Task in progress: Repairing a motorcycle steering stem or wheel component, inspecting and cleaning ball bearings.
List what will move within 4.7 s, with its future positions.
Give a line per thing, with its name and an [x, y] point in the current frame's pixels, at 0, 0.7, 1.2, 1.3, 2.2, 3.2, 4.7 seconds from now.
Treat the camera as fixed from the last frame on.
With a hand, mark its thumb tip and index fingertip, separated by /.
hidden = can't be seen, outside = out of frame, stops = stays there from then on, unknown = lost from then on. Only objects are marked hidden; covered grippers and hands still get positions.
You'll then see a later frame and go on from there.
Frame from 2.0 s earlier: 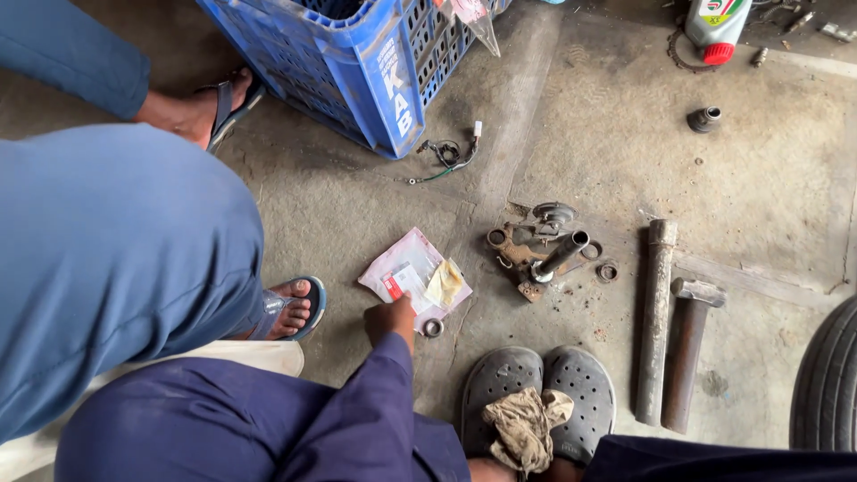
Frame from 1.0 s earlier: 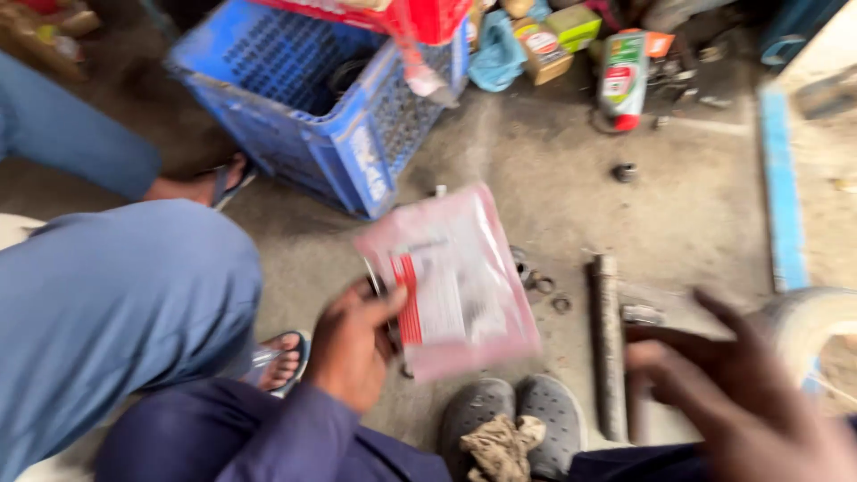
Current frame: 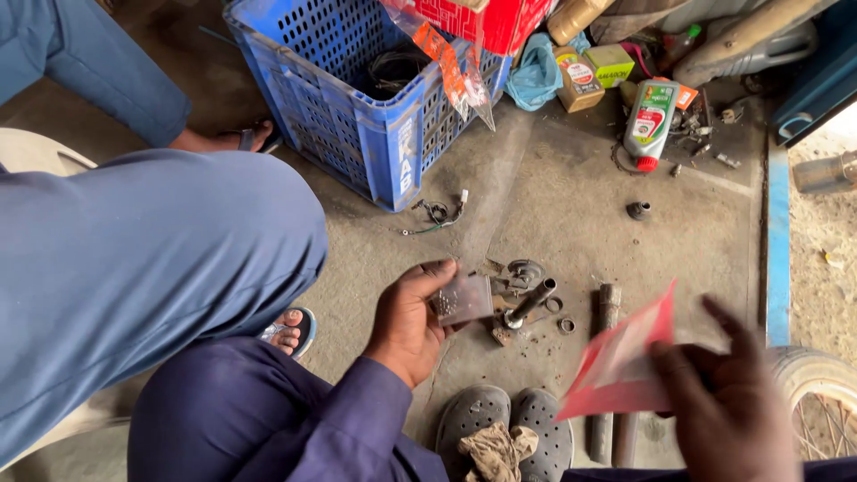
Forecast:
pink and red plastic parts pouch: [623, 361] [388, 362] stops
small clear bag of ball bearings: [462, 299] [508, 313] [641, 318] [655, 321] [674, 316] [670, 343] [631, 372]
left hand: [449, 267]/[453, 268] [486, 298]/[509, 284] [588, 294]/[618, 312] [613, 294]/[637, 325] [649, 328]/[643, 316] [657, 322]/[651, 322] [630, 348]/[622, 365]
right hand: [669, 349]/[714, 307] [562, 323]/[608, 266] [672, 329]/[751, 243] [693, 322]/[765, 248] [684, 342]/[745, 269] [684, 348]/[723, 282] [643, 381]/[670, 306]

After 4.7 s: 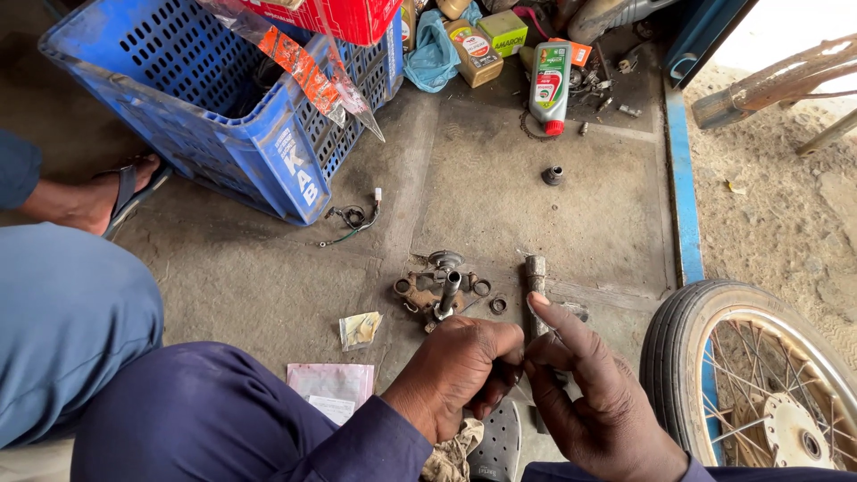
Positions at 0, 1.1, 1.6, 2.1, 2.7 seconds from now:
small clear bag of ball bearings: [517, 375] [514, 399] [506, 391] [530, 339] [528, 381]
left hand: [516, 347]/[509, 368] [526, 339]/[516, 364] [510, 327]/[508, 353] [496, 305]/[497, 326] [515, 356]/[508, 372]
right hand: [533, 379]/[540, 302] [534, 382]/[546, 301] [528, 366]/[550, 289] [564, 337]/[602, 244] [531, 375]/[555, 249]

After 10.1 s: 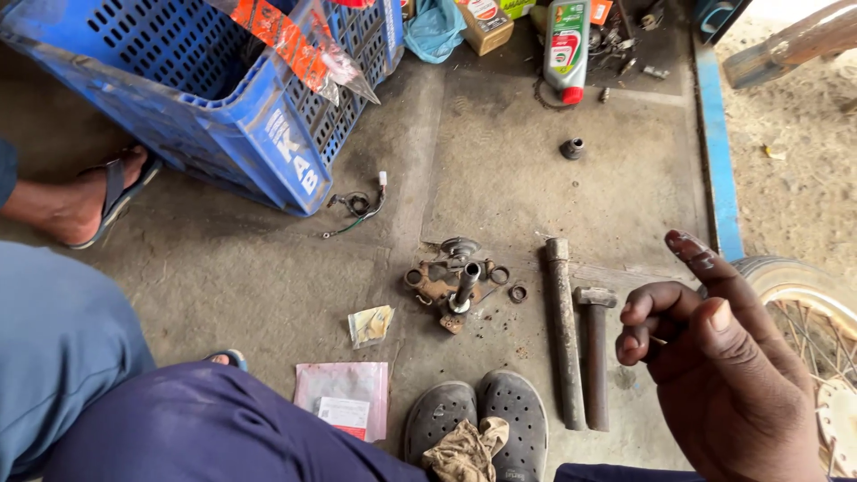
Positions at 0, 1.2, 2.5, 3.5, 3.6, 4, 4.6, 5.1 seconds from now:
small clear bag of ball bearings: hidden hidden [510, 315] [517, 328] [516, 331] [520, 338] stops
right hand: [719, 302]/[667, 247] [729, 302]/[667, 240] [589, 312]/[537, 305] [564, 340]/[620, 266] [563, 344]/[628, 263] [569, 349]/[650, 263] [558, 361]/[638, 267] [553, 365]/[643, 271]

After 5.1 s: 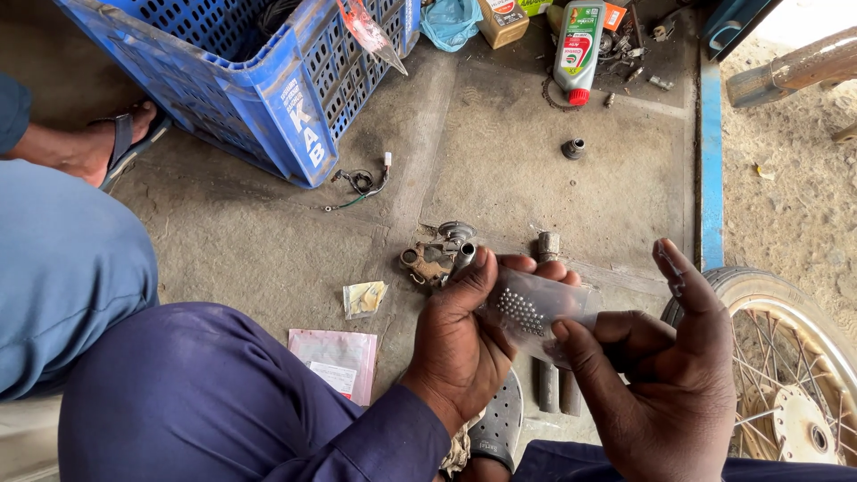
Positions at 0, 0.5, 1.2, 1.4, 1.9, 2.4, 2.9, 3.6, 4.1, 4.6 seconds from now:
small clear bag of ball bearings: [533, 312] [534, 309] [533, 307] [531, 308] [543, 305] [580, 296] [568, 321] [558, 332] [546, 381] [545, 403]
left hand: [481, 251]/[525, 265] [481, 249]/[525, 257] [474, 247]/[523, 254] [477, 249]/[524, 257] [478, 243]/[528, 251] [516, 287]/[540, 274] [549, 308]/[546, 296] [550, 319]/[545, 314] [537, 353]/[535, 358] [529, 381]/[532, 388]
right hand: [567, 338]/[662, 256] [566, 339]/[666, 260] [559, 344]/[668, 278] [560, 343]/[668, 278] [566, 335]/[670, 263] [610, 316]/[636, 257] [599, 319]/[567, 288] [592, 335]/[642, 247] [573, 374]/[621, 238] [569, 391]/[606, 241]

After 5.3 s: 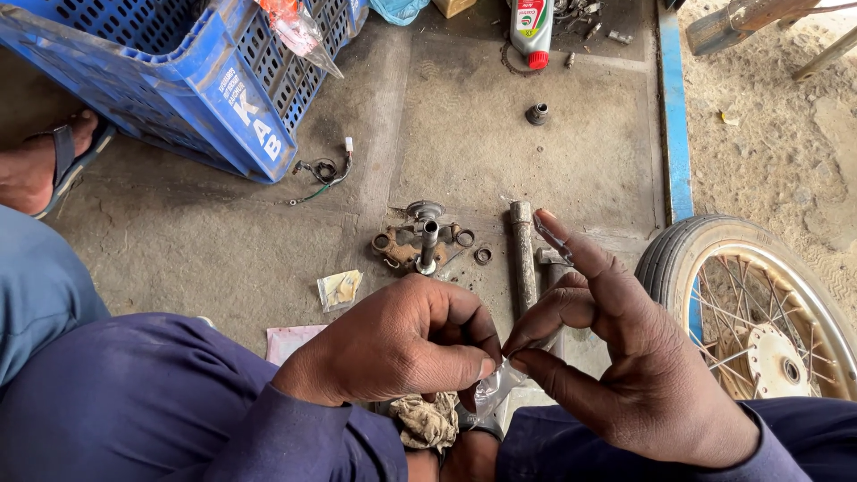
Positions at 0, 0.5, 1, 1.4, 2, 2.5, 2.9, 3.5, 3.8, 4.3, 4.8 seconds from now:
small clear bag of ball bearings: [498, 386] [493, 383] [496, 361] [495, 348] [489, 335] [495, 314] [485, 305] [480, 308] [508, 299] [497, 313] [510, 301]
left hand: [487, 368]/[491, 370] [489, 361]/[492, 369] [493, 346]/[492, 358] [492, 350]/[490, 361] [489, 348]/[489, 360] [495, 328]/[491, 348] [493, 324]/[491, 344] [484, 320]/[493, 342] [491, 322]/[488, 329] [492, 336]/[491, 347] [487, 306]/[469, 312]
right hand: [519, 372]/[546, 214] [514, 367]/[544, 213] [510, 375]/[558, 230] [512, 382]/[538, 241] [503, 383]/[547, 251] [503, 375]/[533, 264] [511, 356]/[539, 255] [513, 350]/[552, 266] [508, 350]/[538, 264] [513, 363]/[528, 278] [503, 349]/[521, 265]

